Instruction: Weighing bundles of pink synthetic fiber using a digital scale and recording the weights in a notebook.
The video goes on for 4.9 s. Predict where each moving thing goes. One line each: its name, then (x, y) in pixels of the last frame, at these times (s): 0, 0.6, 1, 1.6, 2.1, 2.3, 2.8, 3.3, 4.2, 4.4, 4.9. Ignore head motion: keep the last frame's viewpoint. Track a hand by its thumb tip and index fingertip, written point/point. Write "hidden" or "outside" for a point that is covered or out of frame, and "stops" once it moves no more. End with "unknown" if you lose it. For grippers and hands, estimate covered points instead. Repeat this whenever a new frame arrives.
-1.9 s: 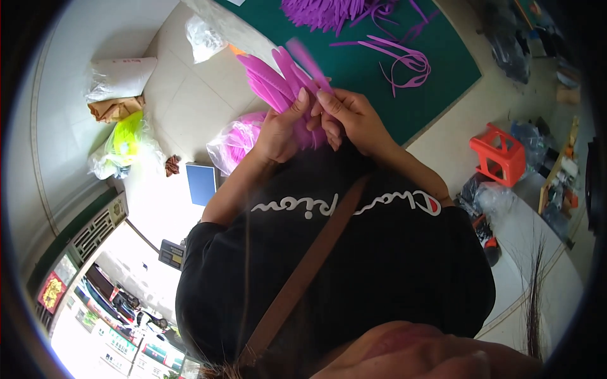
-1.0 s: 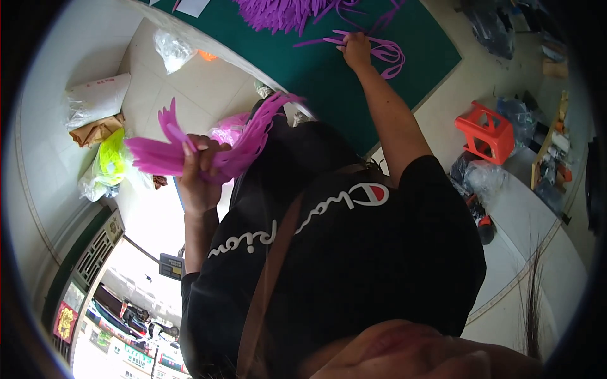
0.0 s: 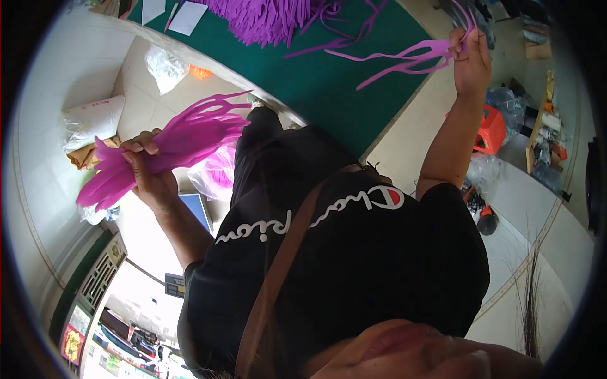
bundle of pink fiber strips: (159, 153) (177, 139) (174, 141) (88, 152) (66, 194) (60, 199) (74, 231) (121, 279) (157, 285) (157, 282) (174, 263)
loose pink fiber strip: (432, 51) (153, 167) (147, 130) (71, 137) hidden hidden hidden hidden hidden hidden hidden
left hand: (124, 155)/(139, 147) (160, 122)/(182, 107) (159, 127)/(173, 108) (89, 148)/(96, 141) (65, 198)/(66, 192) (59, 198)/(62, 194) (62, 234)/(64, 227) (120, 302)/(118, 299) (159, 290)/(158, 286) (153, 286)/(151, 282) (188, 279)/(186, 277)
right hand: (473, 31)/(457, 22) (187, 133)/(174, 113) (151, 90)/(153, 106) (112, 98)/(118, 107) (247, 88)/(256, 82) (167, 63)/(173, 58) (75, 218)/(87, 217) (120, 263)/(126, 249) (175, 269)/(177, 280) (179, 269)/(181, 272) (165, 256)/(166, 246)

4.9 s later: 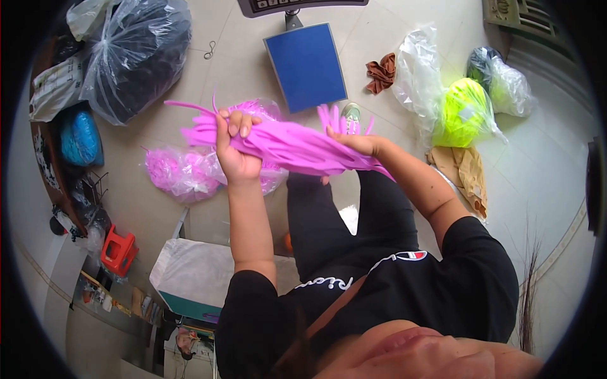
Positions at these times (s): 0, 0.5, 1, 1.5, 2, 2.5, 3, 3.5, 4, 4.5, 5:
bundle of pink fiber strips: (280, 144) (291, 88) (311, 64) (307, 66) (310, 70) (316, 83) stops
left hand: (217, 119)/(226, 119) (230, 58)/(236, 61) (307, 71)/(310, 69) (303, 96)/(309, 80) (308, 107)/(311, 90) (288, 150)/(281, 137) (288, 160)/(284, 145) stops
right hand: (327, 128)/(310, 162) (333, 123)/(327, 122) (307, 72)/(305, 74) (315, 79)/(325, 73) (335, 67)/(336, 67) (336, 33)/(347, 14) (296, 12)/outside (315, 16)/outside (331, 17)/outside (325, 20)/outside (325, 19)/outside

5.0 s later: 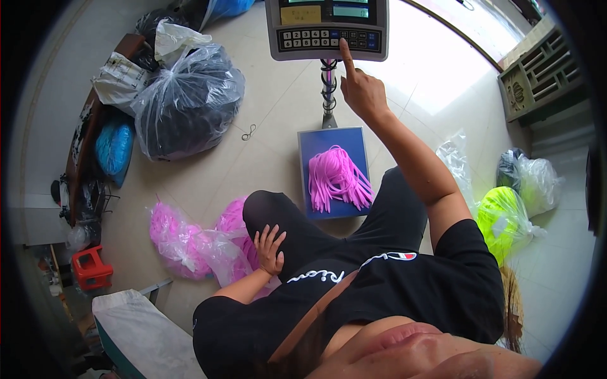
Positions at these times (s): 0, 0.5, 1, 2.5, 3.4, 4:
right hand: (348, 81)/(348, 43) (348, 81)/(347, 42) (352, 92)/(351, 58) (410, 170)/(419, 161) (380, 171)/(388, 159) (361, 163)/(363, 160)

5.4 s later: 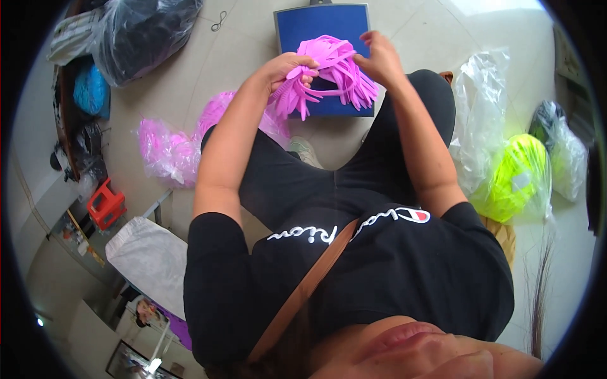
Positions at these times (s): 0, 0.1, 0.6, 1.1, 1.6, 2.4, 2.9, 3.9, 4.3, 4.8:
bundle of pink fiber strips: (324, 64) (312, 73) (172, 144) (161, 250) (183, 254) (209, 241) (209, 241) hidden hidden hidden
large clear bag of pink fiber: (223, 114) (223, 114) (223, 114) (234, 159) (248, 173) (238, 165) (226, 183) (229, 198) stops
white pen with pink grip: hidden hidden hidden hidden hidden hidden hidden (241, 343) (261, 360) (261, 356)
left hand: (318, 63)/(317, 67) (316, 69)/(316, 73) (186, 126)/(194, 126) (217, 173)/(212, 171) (227, 203)/(209, 208) (229, 240)/(207, 239) (289, 260)/(286, 253) (271, 355)/(267, 358) stops
right hand: (356, 53)/(367, 37) (341, 71)/(345, 24) (188, 135)/(187, 116) (111, 205)/(112, 198) (158, 235)/(160, 235) (264, 143)/(258, 127) (248, 177)/(253, 170) (243, 343)/(237, 340) (268, 362)/(267, 360) (269, 357)/(265, 356)

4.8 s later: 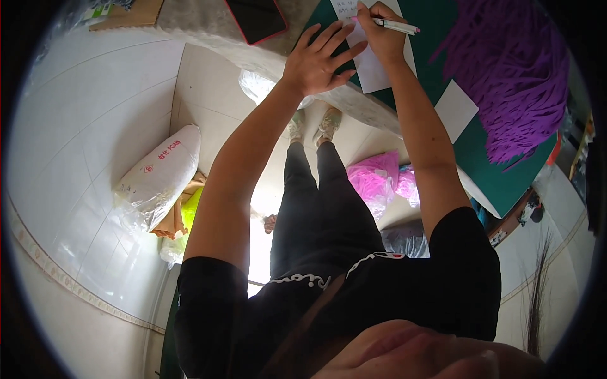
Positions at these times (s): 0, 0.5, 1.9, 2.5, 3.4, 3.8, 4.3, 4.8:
white pen with pink grip: (389, 25) (389, 26) (394, 25) (400, 28) (402, 23) stops
right hand: (360, 6)/(374, 23) (360, 6)/(375, 23) (366, 7)/(378, 24) (372, 2)/(375, 11) (374, 2)/(383, 20) stops

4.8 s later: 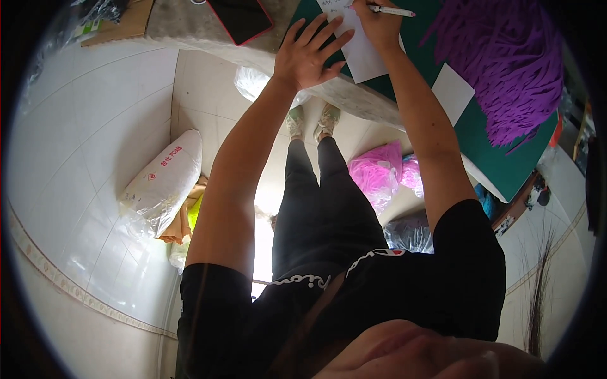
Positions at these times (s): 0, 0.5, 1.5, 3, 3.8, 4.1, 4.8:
white pen with pink grip: (387, 9) (388, 9) (389, 9) (429, 91) hidden hidden hidden
right hand: outside/(372, 11) outside/(373, 11) outside/(376, 10) (406, 75)/(398, 89) outside outside unknown

